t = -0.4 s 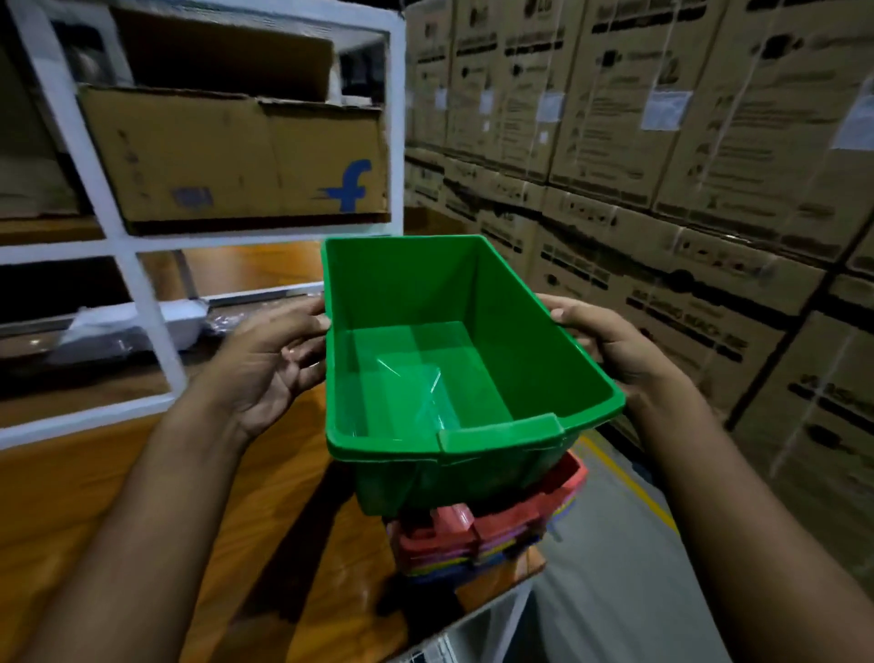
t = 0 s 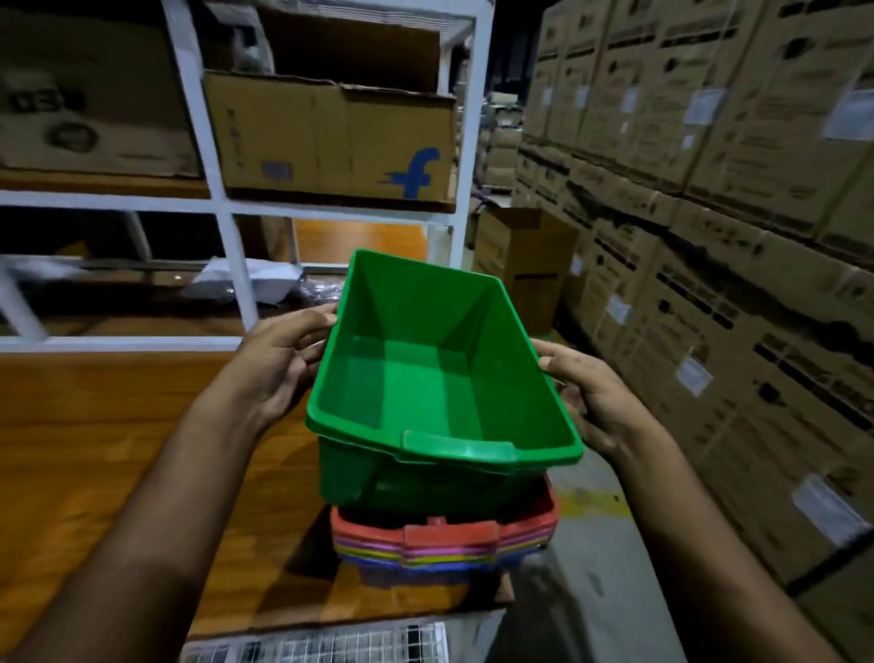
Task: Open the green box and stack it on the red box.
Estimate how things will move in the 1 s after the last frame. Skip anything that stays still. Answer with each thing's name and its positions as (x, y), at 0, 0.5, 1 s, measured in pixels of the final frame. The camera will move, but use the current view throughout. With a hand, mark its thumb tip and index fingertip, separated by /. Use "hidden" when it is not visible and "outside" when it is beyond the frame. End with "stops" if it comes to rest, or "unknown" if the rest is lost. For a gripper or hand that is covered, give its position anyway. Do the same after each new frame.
green plastic box: (430, 380) (449, 386) (442, 424)
left hand: (335, 321)/(349, 309) (349, 346)/(363, 337) (344, 409)/(359, 397)
right hand: (534, 363)/(516, 345) (549, 361)/(534, 342) (528, 409)/(519, 391)

